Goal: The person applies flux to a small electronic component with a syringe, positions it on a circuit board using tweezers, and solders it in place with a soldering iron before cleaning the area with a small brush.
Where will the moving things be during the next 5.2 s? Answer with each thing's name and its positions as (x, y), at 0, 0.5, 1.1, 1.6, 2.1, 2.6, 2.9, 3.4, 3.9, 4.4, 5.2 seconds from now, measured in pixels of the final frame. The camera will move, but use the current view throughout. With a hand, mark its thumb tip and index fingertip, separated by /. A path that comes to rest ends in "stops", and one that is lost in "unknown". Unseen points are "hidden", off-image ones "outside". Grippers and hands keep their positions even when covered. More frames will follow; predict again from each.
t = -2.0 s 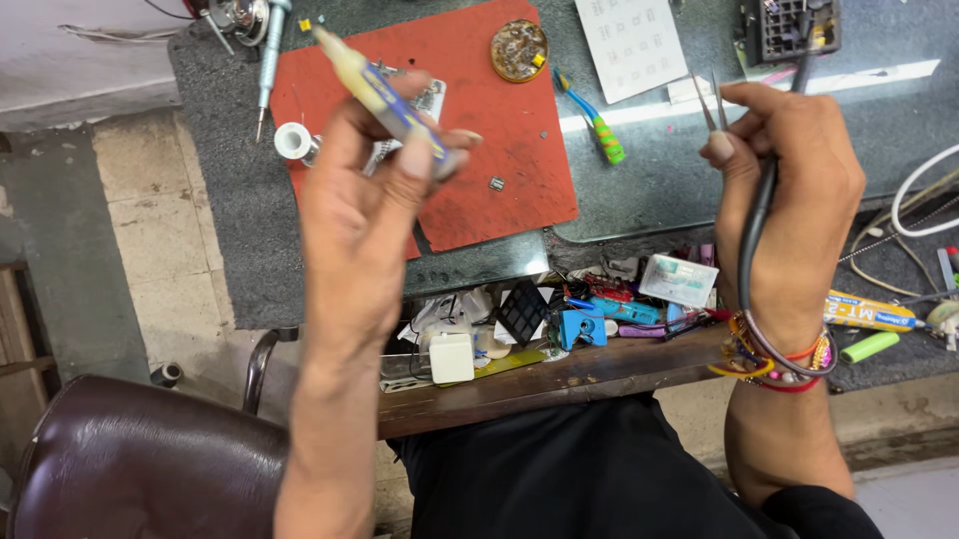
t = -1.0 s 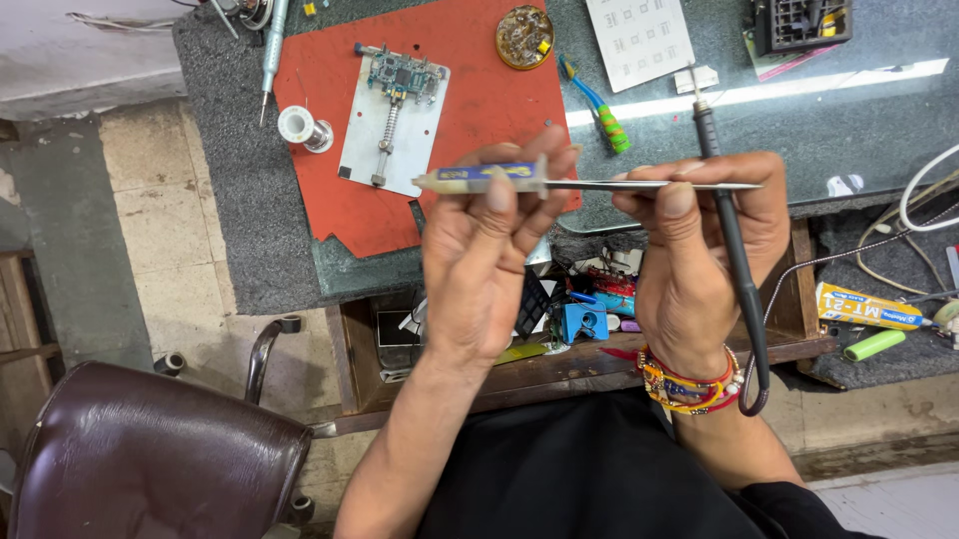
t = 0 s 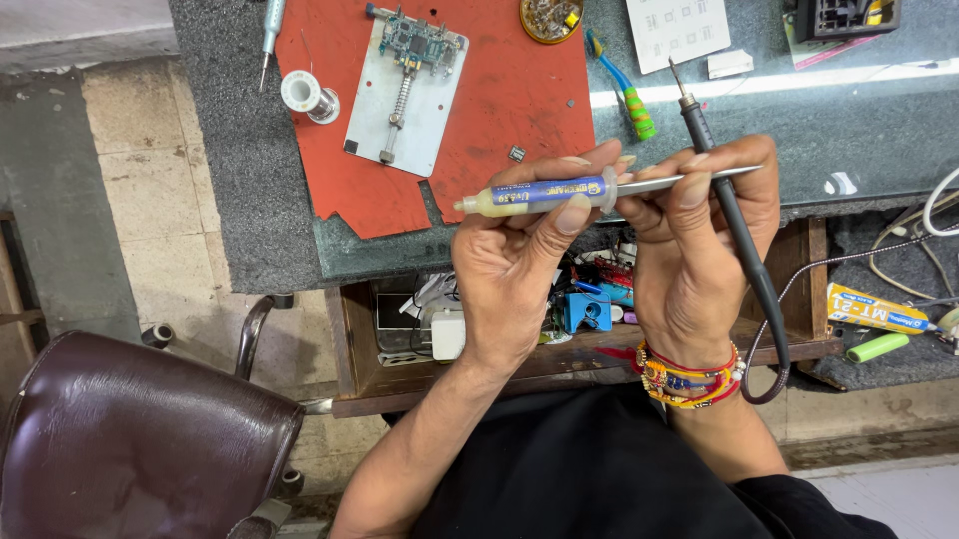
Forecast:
flux paste syringe with blue label: (536, 195) (538, 198) (547, 204) (550, 206) (549, 200) (547, 203) (546, 204) (406, 198) (472, 222) (471, 224) (460, 226)
metal tweezers: (662, 181) (659, 188) (660, 194) (662, 197) (661, 192) (659, 195) (657, 196) (795, 119) (594, 206) (570, 198) (567, 175)
black soldering iron: (728, 202) (720, 203) (720, 211) (722, 214) (721, 211) (719, 216) (717, 216) (884, 136) (662, 220) (647, 230) (621, 213)
left hand: (581, 207)/(582, 177) (585, 208)/(584, 184) (595, 213)/(594, 192) (598, 214)/(597, 193) (599, 210)/(596, 188) (598, 213)/(593, 187) (597, 211)/(595, 186) (459, 188)/(459, 165) (495, 230)/(470, 193) (490, 237)/(471, 194) (487, 227)/(463, 205)
right hand: (691, 176)/(699, 179) (679, 184)/(692, 191) (679, 195)/(697, 195) (680, 199)/(697, 199) (678, 193)/(696, 194) (677, 193)/(693, 196) (673, 193)/(690, 196) (791, 122)/(824, 105) (599, 203)/(606, 191) (577, 203)/(587, 192) (573, 181)/(584, 181)

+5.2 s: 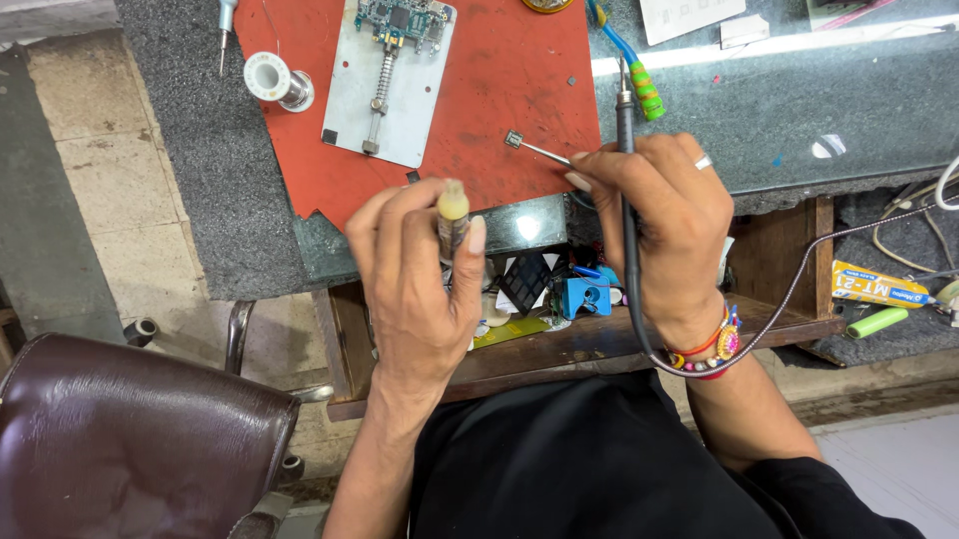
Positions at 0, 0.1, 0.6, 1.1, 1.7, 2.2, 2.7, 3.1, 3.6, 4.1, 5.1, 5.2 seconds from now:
flux paste syringe with blue label: (453, 222) (466, 218) (484, 197) (485, 198) (356, 176) (379, 168) (382, 175) (414, 66) (398, 48) (382, 29) stops
metal tweezers: (569, 163) (565, 160) (558, 157) (560, 161) (676, 65) (677, 63) (677, 63) (677, 63) (677, 63) (687, 67) (575, 246) (561, 267)
black soldering iron: (628, 202) (621, 202) (612, 187) (615, 190) (729, 132) (735, 107) (752, 117) (772, 132) (771, 153) (754, 134) (663, 264) (658, 262)
metal PCB holder with clamped circuit board: (388, 79) (388, 79) (388, 79) (388, 79) (388, 79) (403, 87) (422, 102) stops
left hand: (482, 222)/(456, 198) (496, 222)/(469, 197) (514, 206)/(494, 139) (517, 205)/(493, 137) (413, 174)/(367, 149) (375, 161)/(371, 137) (373, 172)/(374, 136) (409, 105)/(394, 57) (392, 23)/outside (359, 147)/(351, 117) (554, 269)/(563, 229) (554, 258)/(558, 213)
right hand: (575, 168)/(587, 168) (573, 168)/(583, 165) (569, 169)/(575, 157) (575, 171)/(576, 157) (695, 102)/(702, 91) (716, 73)/(721, 39) (733, 73)/(751, 38) (752, 96)/(778, 47) (753, 116)/(785, 58) (722, 117)/(735, 91) (582, 264)/(600, 241) (574, 275)/(594, 240)

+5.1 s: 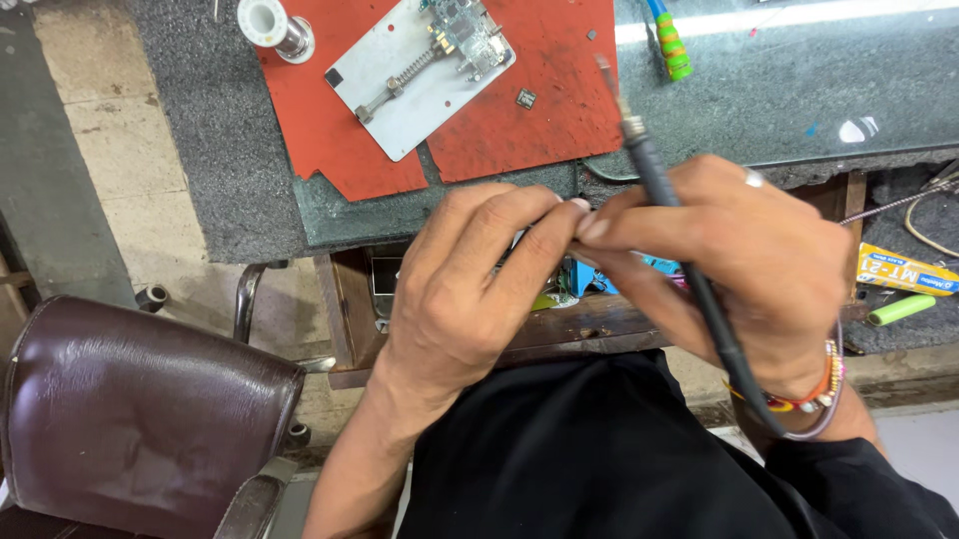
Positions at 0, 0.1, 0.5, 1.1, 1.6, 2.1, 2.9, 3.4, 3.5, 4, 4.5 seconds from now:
metal tweezers: (582, 217) (566, 240) (420, 141) (422, 119) (426, 118) (425, 110) (441, 86) (442, 96) (440, 109) (444, 136) (443, 139)
black soldering iron: (677, 240) (672, 237) (726, 161) (670, 186) (669, 185) (674, 189) (675, 189) (677, 186) (674, 189) (652, 191) (644, 193)
left hand: (560, 244)/(571, 199) (561, 231)/(566, 182) (460, 133)/(449, 118) (455, 103)/(422, 108) (466, 108)/(431, 108) (465, 105)/(434, 102) (478, 79)/(443, 90) (482, 88)/(448, 95) (481, 97)/(444, 103) (483, 121)/(453, 129) (482, 122)/(454, 125)
right hand: (589, 238)/(609, 213) (580, 249)/(603, 210) (674, 132)/(671, 55) (613, 157)/(618, 136) (609, 153)/(618, 134) (617, 157)/(626, 138) (618, 156)/(622, 136) (616, 151)/(623, 132) (611, 155)/(618, 132) (592, 160)/(595, 131) (585, 164)/(584, 138)

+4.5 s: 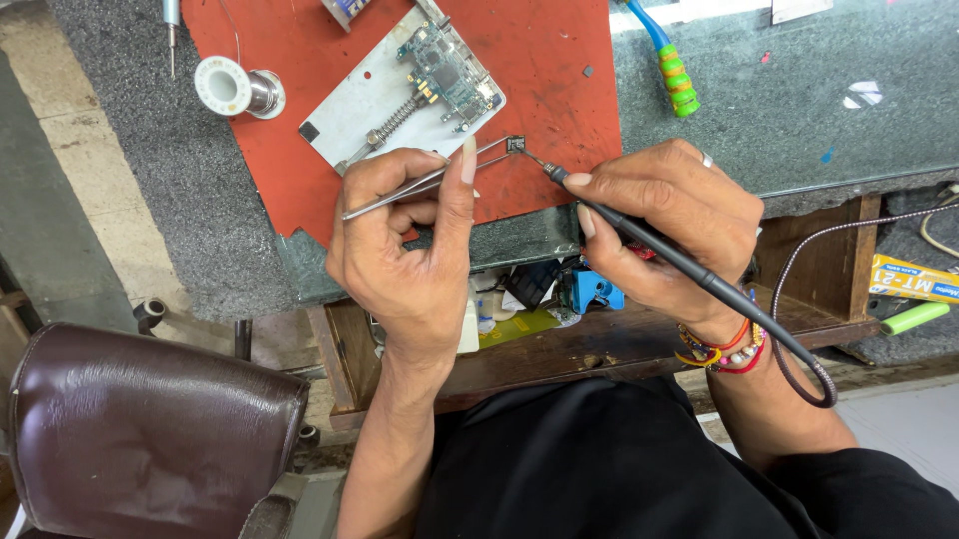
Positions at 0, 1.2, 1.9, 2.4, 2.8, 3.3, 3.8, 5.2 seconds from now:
right hand: (583, 200)/(582, 177) (584, 215)/(577, 186) (592, 219)/(581, 192) (587, 214)/(578, 187) (583, 212)/(575, 185) (588, 215)/(577, 188) stops

